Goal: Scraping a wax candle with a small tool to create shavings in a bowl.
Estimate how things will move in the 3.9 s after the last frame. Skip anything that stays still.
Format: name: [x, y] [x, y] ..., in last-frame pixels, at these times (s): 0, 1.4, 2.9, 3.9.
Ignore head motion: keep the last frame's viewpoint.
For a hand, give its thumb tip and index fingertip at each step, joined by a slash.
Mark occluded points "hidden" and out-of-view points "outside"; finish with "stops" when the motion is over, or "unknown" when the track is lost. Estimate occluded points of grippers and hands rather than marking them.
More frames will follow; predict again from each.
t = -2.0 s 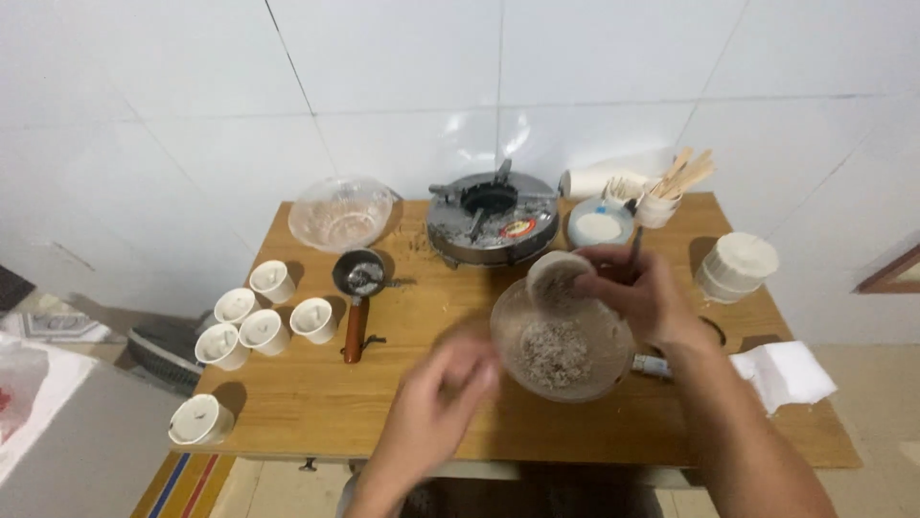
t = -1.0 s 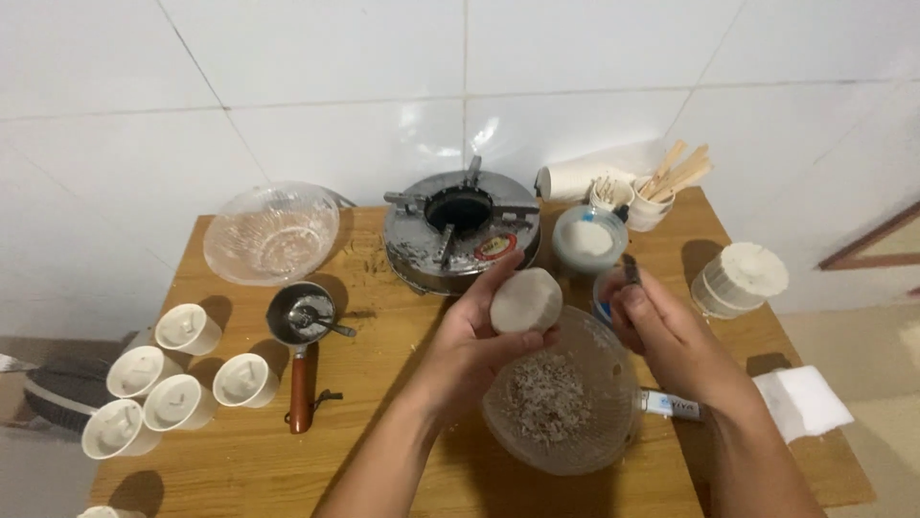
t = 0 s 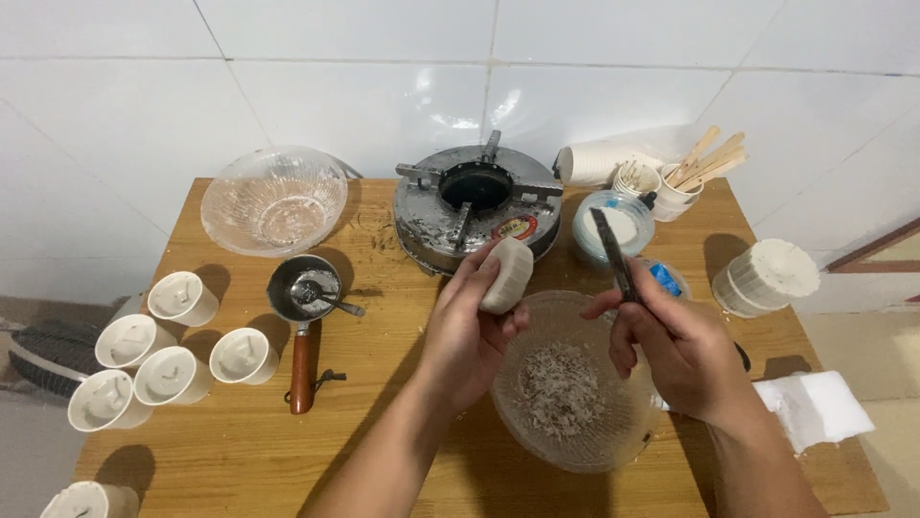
round white wax candle: [505, 275] [531, 297] [537, 303] [540, 310]
small dark metal scraping blade: [615, 259] [570, 336] [592, 348] [597, 354]
left hand: [491, 260]/[501, 243] [524, 272]/[526, 270] [530, 279]/[537, 269] [541, 291]/[544, 270]
right hand: [634, 312]/[618, 257] [586, 345]/[563, 341] [584, 354]/[582, 287] [591, 361]/[585, 289]

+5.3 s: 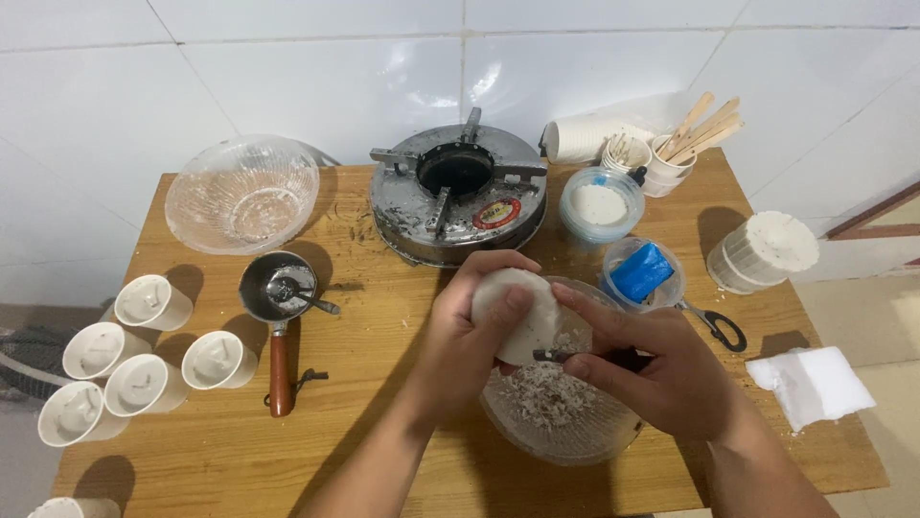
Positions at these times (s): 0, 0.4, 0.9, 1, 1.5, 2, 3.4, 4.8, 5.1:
round white wax candle: [515, 315] [513, 319] [515, 323] [514, 324] [516, 333] [516, 332] [508, 305] [525, 315] [533, 322]
small dark metal scraping blade: [575, 357] [575, 359] [578, 356] [578, 356] [581, 362] [574, 370] [614, 328] stops
left hand: [525, 289]/[531, 273] [525, 294]/[534, 279] [528, 300]/[539, 285] [530, 299]/[539, 286] [535, 314]/[542, 295] [530, 308]/[541, 294] [519, 297]/[508, 257] [541, 302]/[542, 283] [547, 303]/[549, 292]
right hand: [573, 366]/[560, 286] [574, 368]/[559, 298] [575, 368]/[562, 304] [576, 367]/[561, 304] [580, 369]/[561, 304] [575, 379]/[556, 306] [598, 330]/[575, 292] [627, 337]/[611, 344] [629, 333]/[602, 325]

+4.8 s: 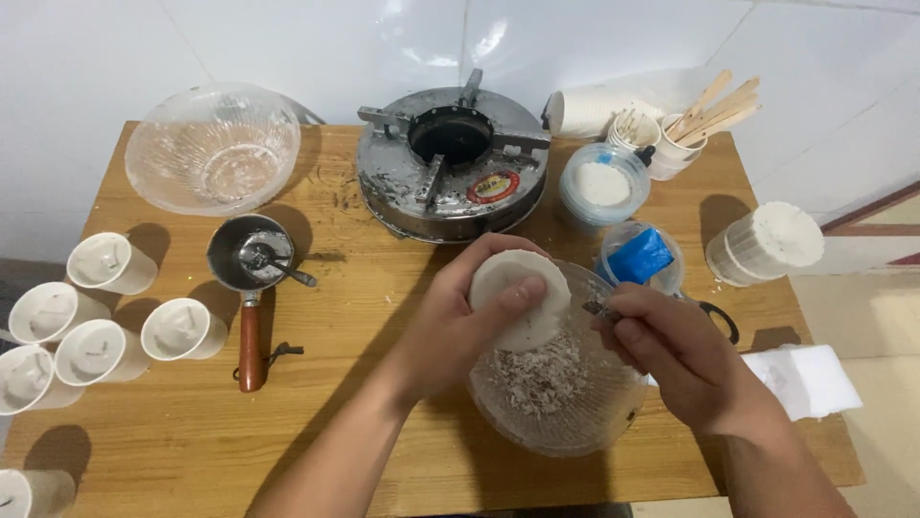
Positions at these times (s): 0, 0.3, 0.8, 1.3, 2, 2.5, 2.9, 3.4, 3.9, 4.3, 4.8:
round white wax candle: [519, 299] [527, 307] [530, 293] [545, 299] stops
small dark metal scraping blade: [605, 312] [610, 309] [600, 339] [598, 348] [607, 341] [604, 348] stops
left hand: [538, 287]/[539, 265] [545, 288]/[546, 275] [537, 272]/[543, 256] [545, 278]/[553, 258] [541, 278]/[551, 257] [547, 287]/[557, 260] [549, 287]/[558, 260] [548, 292]/[559, 259] [550, 295]/[562, 263] [546, 285]/[556, 261] [545, 283]/[555, 257]
right hand: [624, 326]/[606, 332] [626, 322]/[598, 312] [616, 346]/[590, 331] [594, 354]/[604, 284] [600, 343]/[606, 289] [602, 353]/[606, 287] [602, 351]/[604, 290] [601, 350]/[602, 290] [603, 346]/[601, 295] [591, 363]/[596, 285] [593, 356]/[603, 286]

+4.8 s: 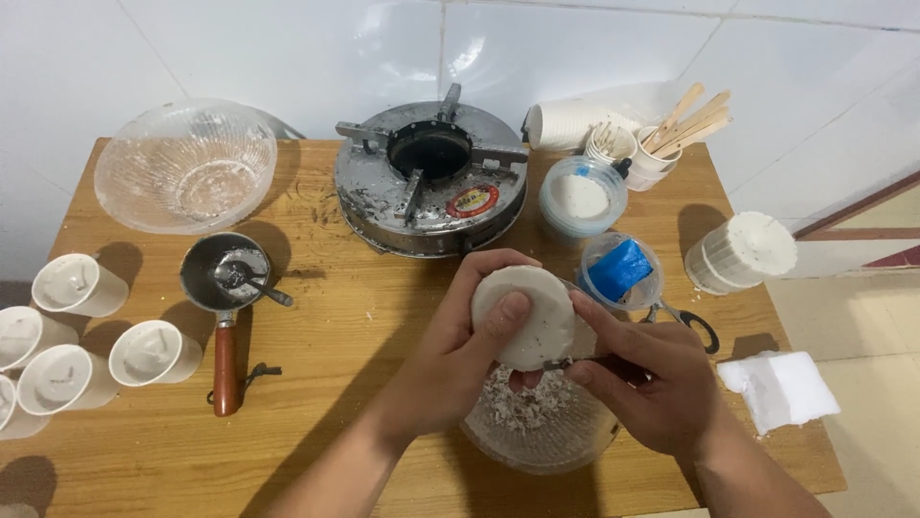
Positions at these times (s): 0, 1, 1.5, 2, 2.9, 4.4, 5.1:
small dark metal scraping blade: [579, 363] [581, 361] [582, 357] [584, 352] [580, 360] [591, 345] [587, 353]

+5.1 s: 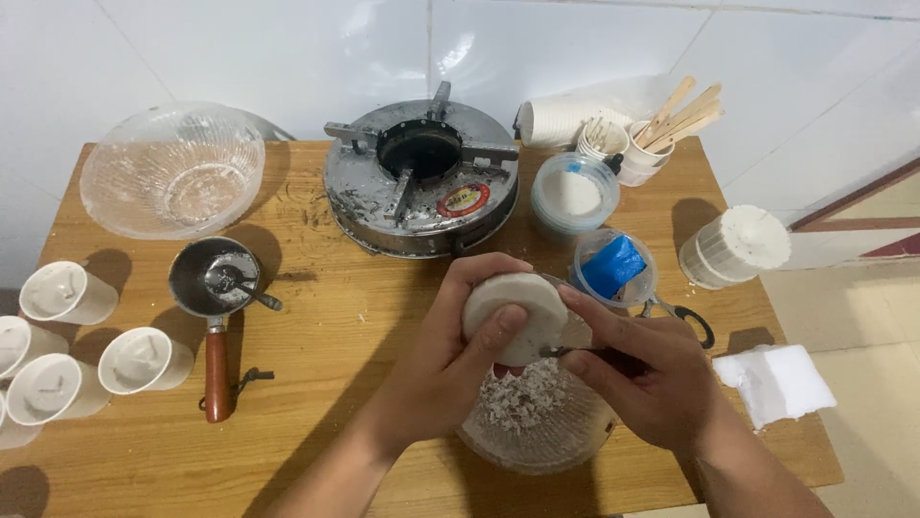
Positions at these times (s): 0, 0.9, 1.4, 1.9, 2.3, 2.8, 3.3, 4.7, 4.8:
small dark metal scraping blade: [579, 351] [577, 353] [579, 360] [588, 356] [583, 366] [582, 370] [586, 367] [580, 351] [582, 350]
right hand: [571, 360]/[571, 295] [566, 363]/[565, 294] [571, 367]/[566, 299] [580, 363]/[569, 307] [573, 374]/[568, 303] [571, 380]/[566, 305] [577, 371]/[568, 308] [572, 359]/[565, 301] [573, 358]/[565, 301]

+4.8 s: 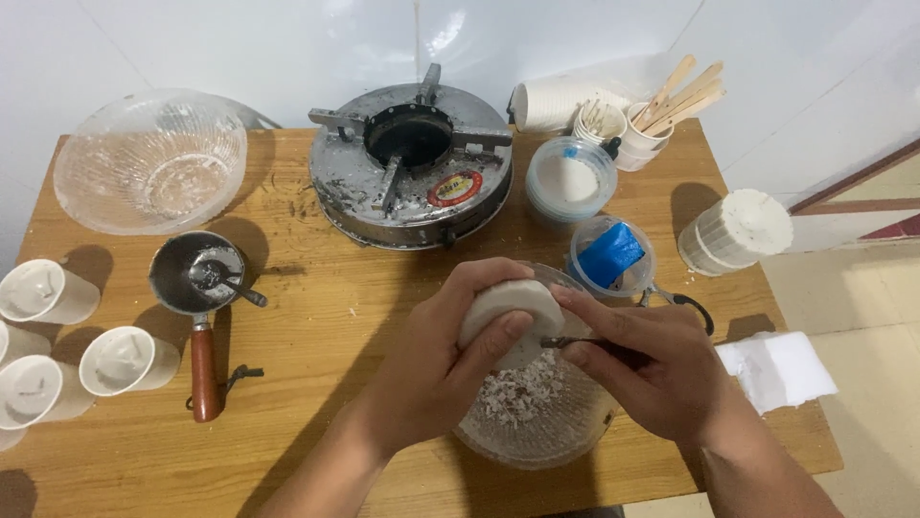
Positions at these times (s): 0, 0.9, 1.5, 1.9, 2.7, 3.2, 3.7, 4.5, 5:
small dark metal scraping blade: [579, 342] [578, 345] [576, 348] [579, 344] [585, 340] [574, 356] [572, 364] [577, 354] [581, 349]
right hand: [570, 351]/[562, 293] [572, 353]/[562, 293] [568, 357]/[561, 291] [570, 352]/[564, 293] [574, 350]/[563, 297] [565, 368]/[557, 289] [562, 375]/[551, 286] [570, 366]/[559, 296] [573, 360]/[560, 296]

